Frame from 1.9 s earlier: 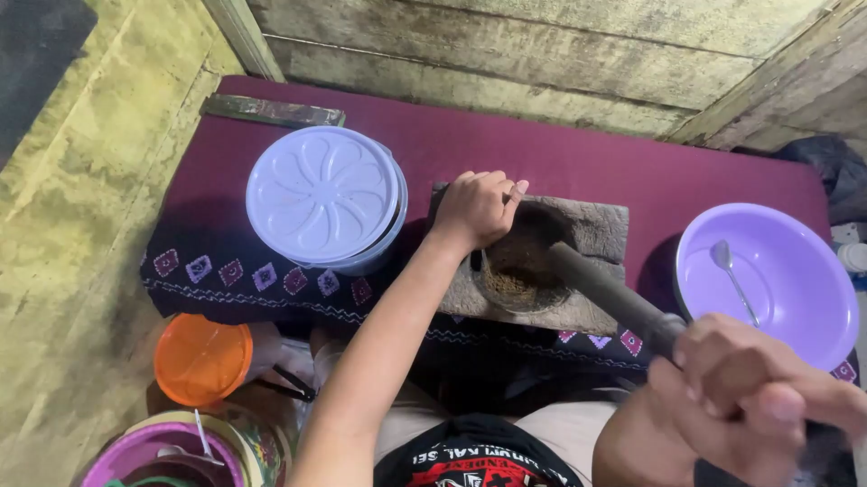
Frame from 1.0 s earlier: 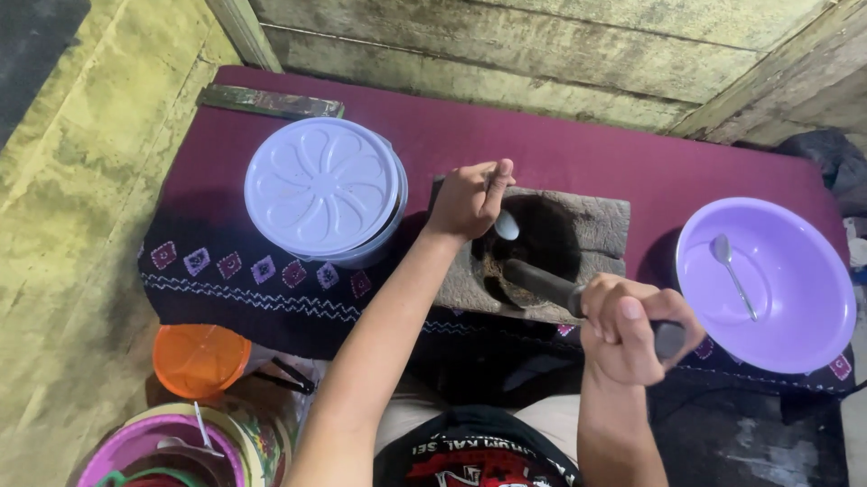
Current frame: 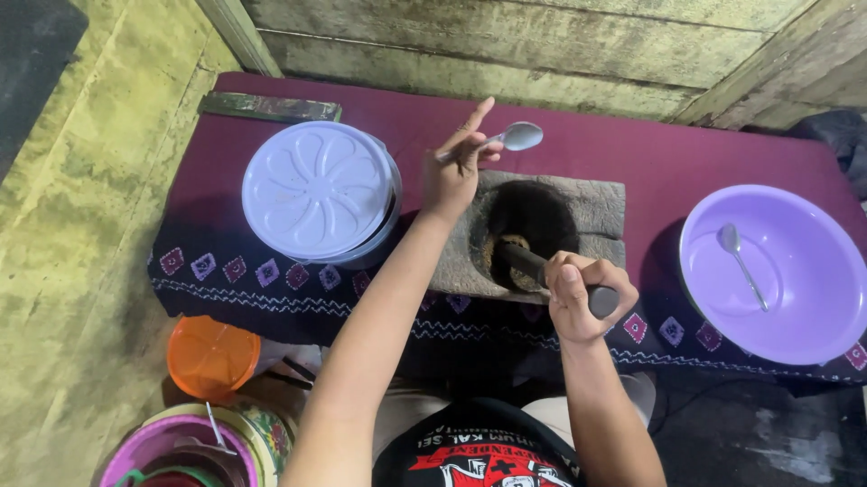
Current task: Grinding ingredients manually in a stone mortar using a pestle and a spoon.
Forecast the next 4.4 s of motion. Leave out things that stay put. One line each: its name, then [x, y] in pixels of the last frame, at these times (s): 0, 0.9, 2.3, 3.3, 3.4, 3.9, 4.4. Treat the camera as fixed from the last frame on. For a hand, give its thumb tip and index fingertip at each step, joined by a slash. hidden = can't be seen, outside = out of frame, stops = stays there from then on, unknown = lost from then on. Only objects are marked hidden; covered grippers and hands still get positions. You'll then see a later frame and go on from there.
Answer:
dark long pestle: [540, 268] [548, 290] [577, 285] [615, 311] [595, 307] [546, 276] [619, 299]
metal spoon: [493, 141] [506, 161] [502, 164] stops
left hand: [482, 129]/[484, 100] [529, 179]/[505, 187] [525, 185]/[504, 192] [520, 180]/[506, 191] stops
right hand: [561, 264]/[572, 302] [581, 292]/[596, 335] [660, 333]/[655, 361] [717, 373]/[726, 395] [680, 344]/[719, 355] [583, 268]/[592, 304] [728, 329]/[764, 317]

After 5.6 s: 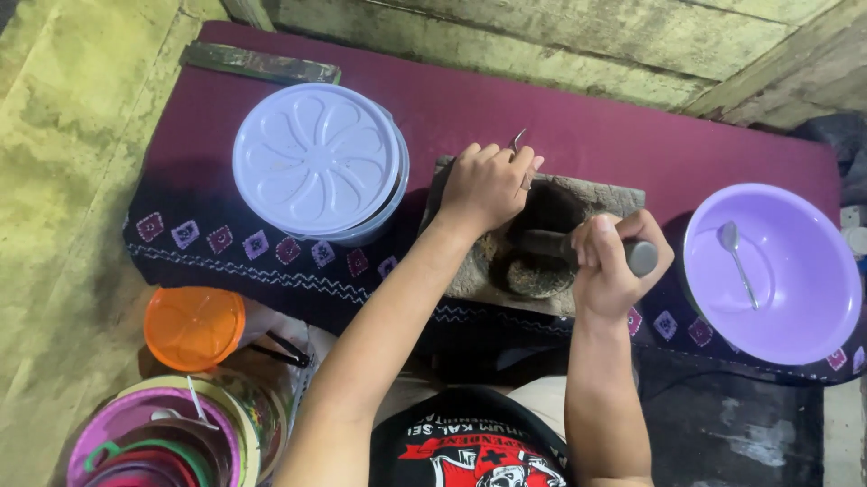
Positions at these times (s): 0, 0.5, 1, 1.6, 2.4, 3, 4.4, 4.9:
dark long pestle: [566, 246] [565, 276] [549, 248] [558, 269] [569, 269] [543, 249] [562, 263] [580, 292]
right hand: [597, 216]/[609, 255] [606, 273]/[613, 314] [583, 232]/[594, 269] [604, 260]/[610, 300] [621, 265]/[625, 296] [567, 236]/[580, 271] [596, 255]/[602, 290] [632, 339]/[636, 367]

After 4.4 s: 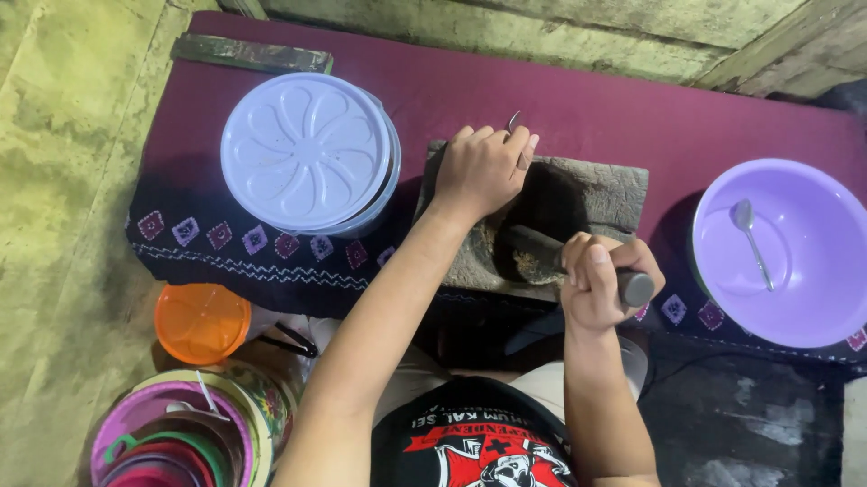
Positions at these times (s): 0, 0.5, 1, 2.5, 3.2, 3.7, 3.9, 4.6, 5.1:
dark long pestle: [557, 253] [572, 285] [545, 253] [581, 290] [559, 265] [550, 247] [553, 249] [576, 287] [555, 259]
right hand: [591, 244]/[599, 281] [626, 334]/[630, 362] [567, 252]/[581, 290] [660, 354]/[643, 379] [610, 268]/[606, 304] [587, 236]/[593, 271] [585, 233]/[591, 275] [643, 322]/[666, 353] [586, 259]/[598, 301]

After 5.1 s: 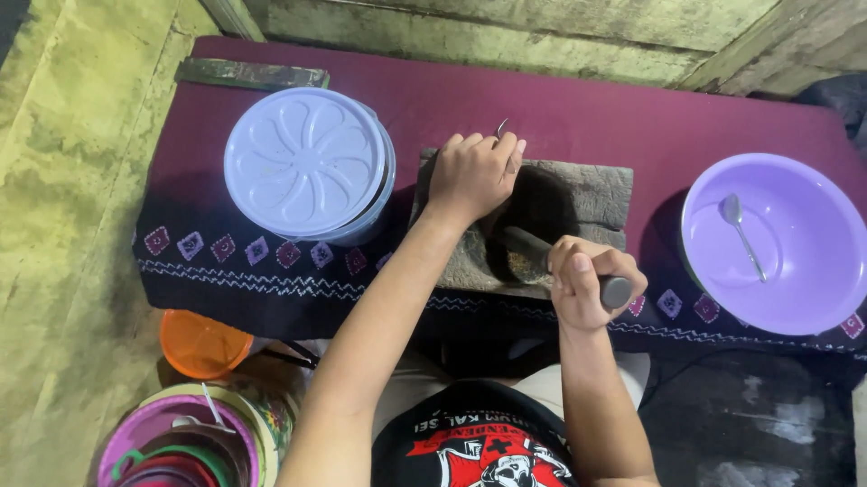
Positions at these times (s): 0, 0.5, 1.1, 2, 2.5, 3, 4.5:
dark long pestle: [545, 253] [635, 298] [552, 261] [557, 263] [605, 293] [538, 253] [588, 275]
right hand: [573, 251]/[588, 291] [768, 380]/[727, 403] [584, 267]/[595, 301] [603, 271]/[606, 300] [706, 339]/[713, 352] [564, 260]/[569, 293] [670, 317]/[677, 331]

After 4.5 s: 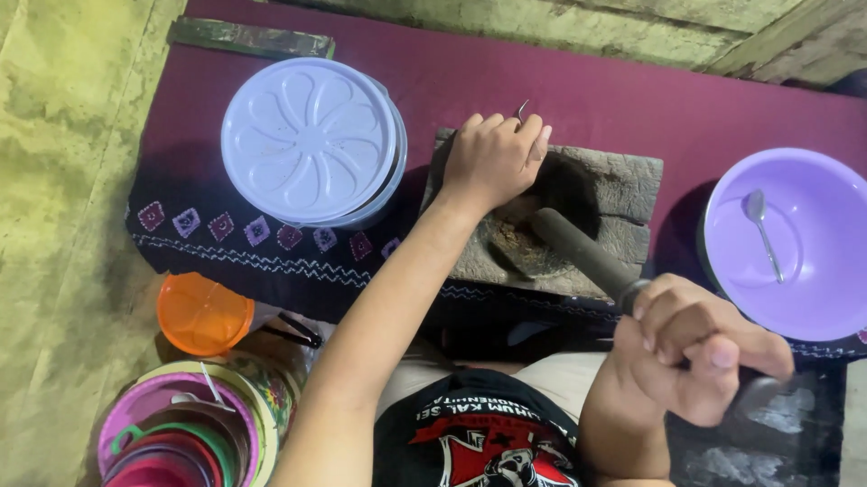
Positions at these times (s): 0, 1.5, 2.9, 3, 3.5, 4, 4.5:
dark long pestle: [623, 287] [575, 243] [620, 248] [581, 222] [603, 257] [573, 247] [560, 246]
right hand: [716, 340]/[723, 357] [616, 233]/[621, 274] [686, 266]/[723, 272] [627, 211]/[636, 222] [664, 260]/[682, 292] [612, 236]/[613, 274] [573, 238]/[585, 280]

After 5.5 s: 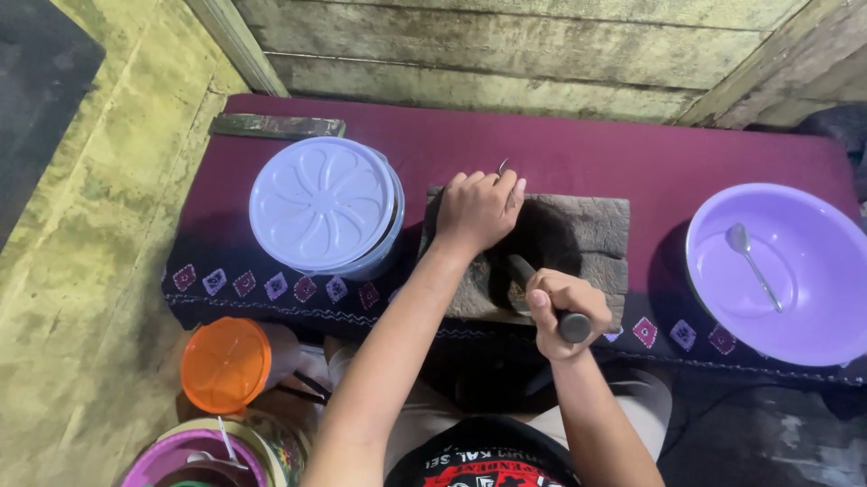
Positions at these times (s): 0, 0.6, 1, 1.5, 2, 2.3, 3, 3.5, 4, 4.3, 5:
dark long pestle: [528, 279] [540, 286] [534, 257] [553, 282] [528, 270] [550, 294] [533, 269] [550, 294] [542, 275] [539, 290] [524, 263]
right hand: [532, 285]/[547, 323] [568, 286]/[574, 324] [558, 236]/[578, 268] [599, 297]/[609, 323] [550, 260]/[568, 296] [587, 298]/[599, 330] [554, 247]/[575, 279] [591, 296]/[599, 326] [580, 261]/[586, 293] [573, 295]/[580, 319] [545, 252]/[559, 281]

